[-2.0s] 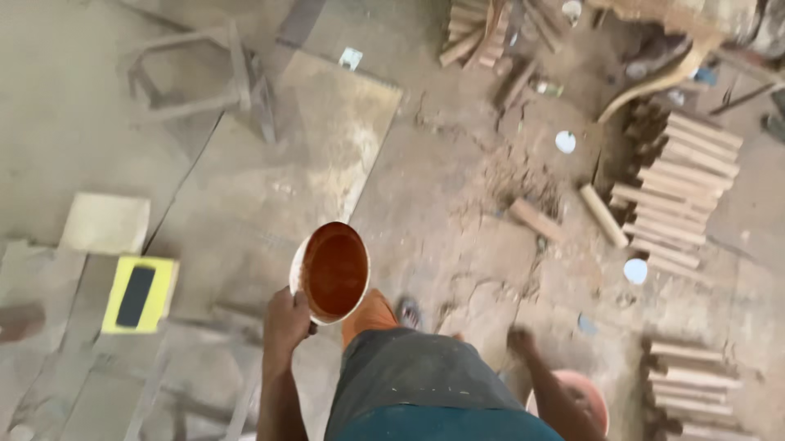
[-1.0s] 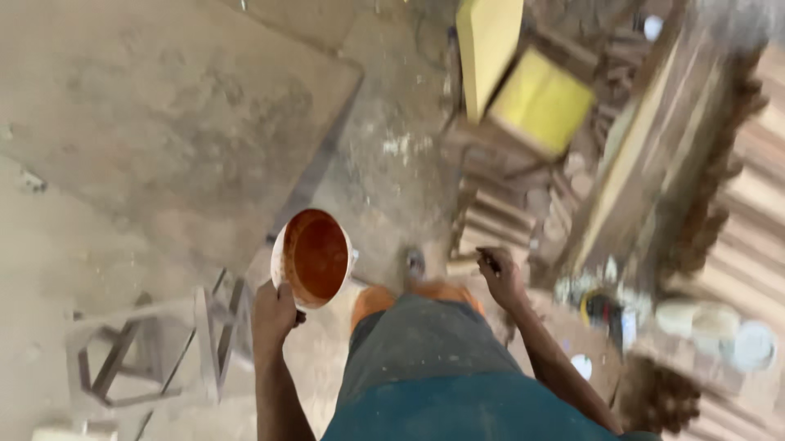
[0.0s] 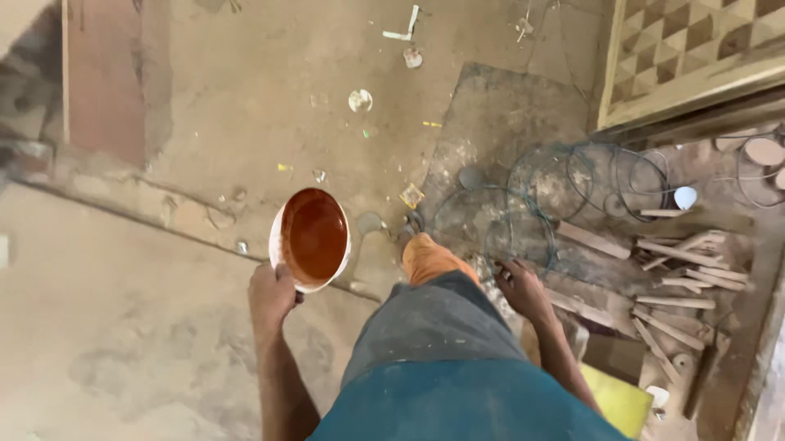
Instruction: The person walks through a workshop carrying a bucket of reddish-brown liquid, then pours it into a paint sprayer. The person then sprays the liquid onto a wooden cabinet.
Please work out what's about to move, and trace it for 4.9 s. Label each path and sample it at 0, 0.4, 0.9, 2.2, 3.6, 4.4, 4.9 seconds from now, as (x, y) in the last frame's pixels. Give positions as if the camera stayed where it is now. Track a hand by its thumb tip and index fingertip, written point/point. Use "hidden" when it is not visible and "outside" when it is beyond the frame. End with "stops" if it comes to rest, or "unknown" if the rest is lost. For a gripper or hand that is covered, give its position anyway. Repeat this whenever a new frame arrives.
small white plastic bucket: (310, 240) (311, 39) outside outside outside outside outside
left hand: (281, 262)/(293, 272) (282, 53)/(295, 70) outside outside outside outside outside
right hand: (496, 273)/(496, 259) (443, 36)/(441, 30) outside/(500, 2) outside outside outside outside

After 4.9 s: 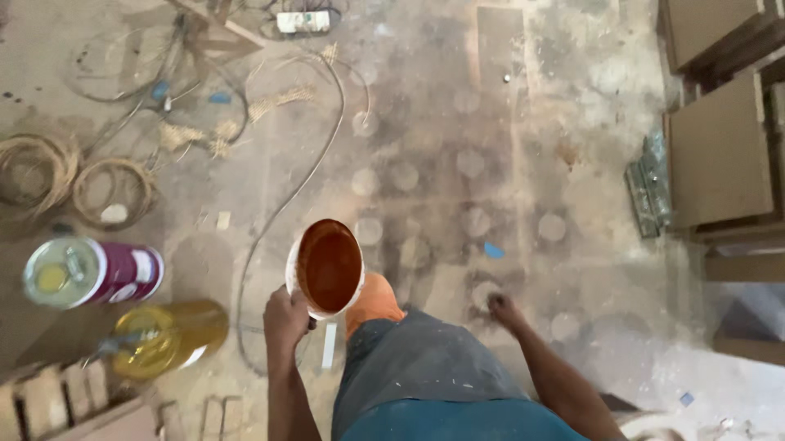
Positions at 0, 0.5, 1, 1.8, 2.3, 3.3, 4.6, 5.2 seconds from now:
small white plastic bucket: (325, 268) (331, 53) outside outside outside outside outside outside
left hand: (296, 287)/(307, 299) (304, 57)/(306, 71) outside outside outside outside outside outside
right hand: (481, 294)/(479, 298) (458, 128)/(458, 132) outside/(456, 7) outside outside outside outside outside

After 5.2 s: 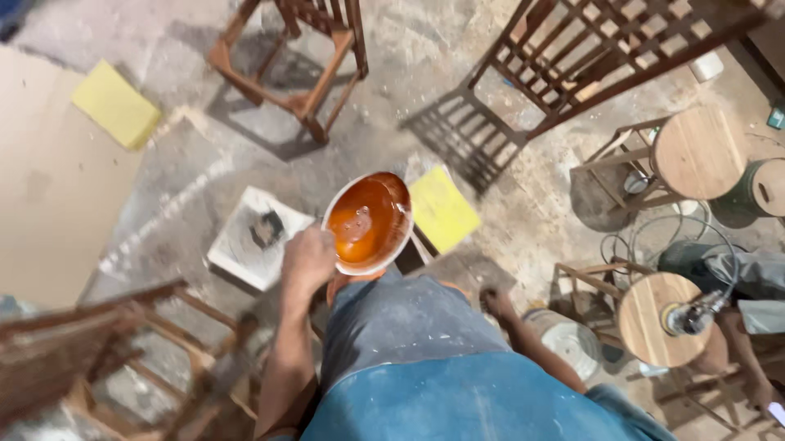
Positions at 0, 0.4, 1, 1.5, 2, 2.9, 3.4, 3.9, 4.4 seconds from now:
small white plastic bucket: (367, 223) (375, 67) outside outside outside outside outside outside outside
left hand: (328, 239)/(328, 242) (330, 67)/(330, 74) outside outside outside outside outside outside outside
right hand: (477, 282)/(474, 287) (459, 231)/(458, 229) outside outside outside outside outside outside outside

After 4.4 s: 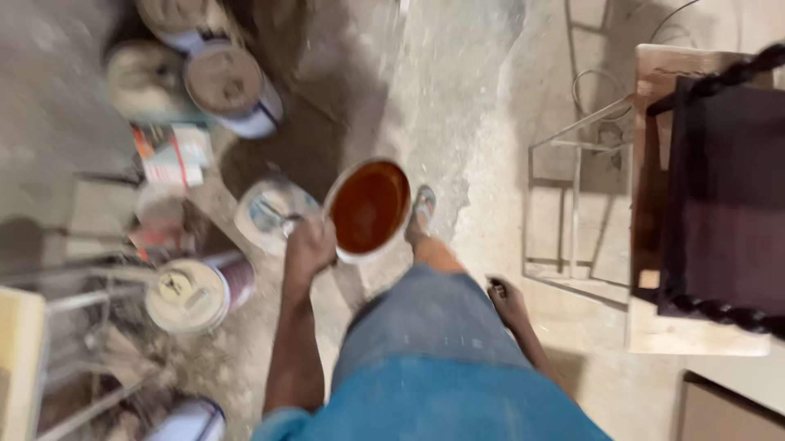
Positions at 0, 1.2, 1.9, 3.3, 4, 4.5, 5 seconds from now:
small white plastic bucket: (367, 209) (322, 152) (306, 120) (302, 144) (286, 138) stops
large white and blue metal can: (233, 88) (233, 88) (233, 88) (233, 88) (172, 92) (220, 57) (257, 56)
small round metal cap: (233, 89) (233, 89) (233, 89) (233, 69) (241, 2) outside outside
left hand: (329, 220)/(330, 229) (308, 164)/(308, 169) (307, 129)/(308, 136) (303, 139)/(300, 157) (183, 69)/(196, 84) (178, 17)/(198, 38) (241, 38)/(258, 46)
right hand: (482, 280)/(482, 268) (427, 111)/(421, 107) outside/(276, 3) (220, 66)/(217, 64) (222, 1)/outside (227, 27)/(237, 34) outside/(254, 3)

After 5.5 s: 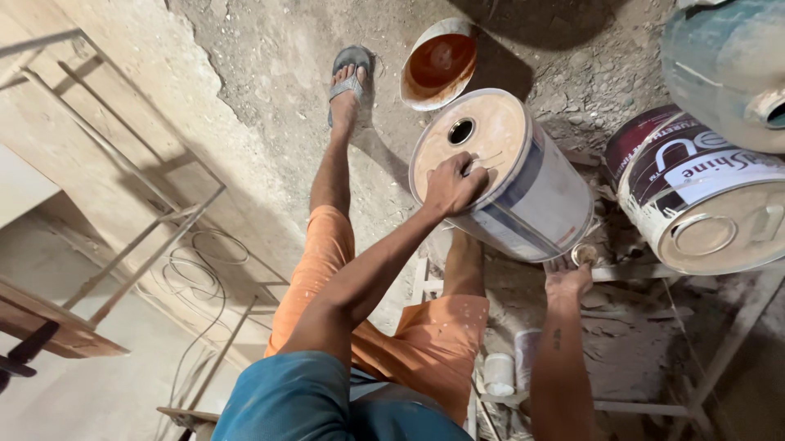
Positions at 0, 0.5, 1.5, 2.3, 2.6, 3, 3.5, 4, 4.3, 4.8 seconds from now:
small white plastic bucket: (439, 65) (439, 65) (439, 65) (439, 65) (439, 65) (439, 65) (464, 8) (469, 17) outside (405, 34)
large white and blue metal can: (500, 176) (503, 185) (508, 166) (616, 106) (640, 101) (659, 86) stops
small round metal cap: (587, 255) (581, 274) (598, 253) (643, 216) (714, 225) (692, 72) (629, 88) (667, 75) (723, 77) (723, 77)
left hand: (483, 171)/(472, 171) (477, 156)/(470, 161) (491, 142)/(481, 141) (667, 162)/(628, 148) (667, 166)/(643, 147) (540, 147)/(540, 135) (447, 36)/(418, 32) (432, 31)/(426, 35) (435, 22)/(425, 34) (328, 28)/(308, 27)
right hand: (595, 259)/(570, 241) (593, 281)/(579, 263) (607, 260)/(590, 245) (632, 222)/(635, 216) (675, 221)/(683, 221) (635, 93)/(662, 88) (608, 105)/(650, 97) (642, 81)/(712, 91) (627, 155)/(682, 173) (400, 310)/(413, 309)

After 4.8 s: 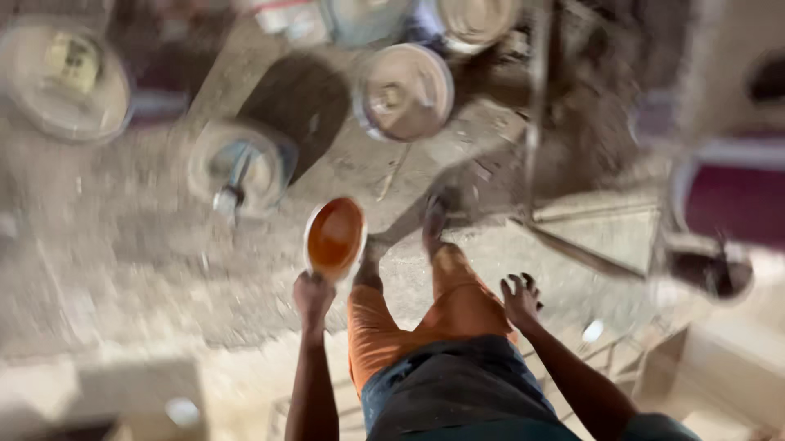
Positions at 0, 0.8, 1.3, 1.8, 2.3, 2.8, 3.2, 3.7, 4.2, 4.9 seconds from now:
small white plastic bucket: (335, 238) (508, 316) (714, 373) outside outside outside outside stops
left hand: (321, 273)/(320, 281) (467, 318)/(455, 328) (685, 343)/(661, 349) outside/(771, 291) outside outside outside outside outside outside
right hand: (498, 281)/(507, 272) (545, 417)/(540, 406) (596, 407)/(589, 397) (686, 385)/(676, 378) outside outside outside outside outside outside

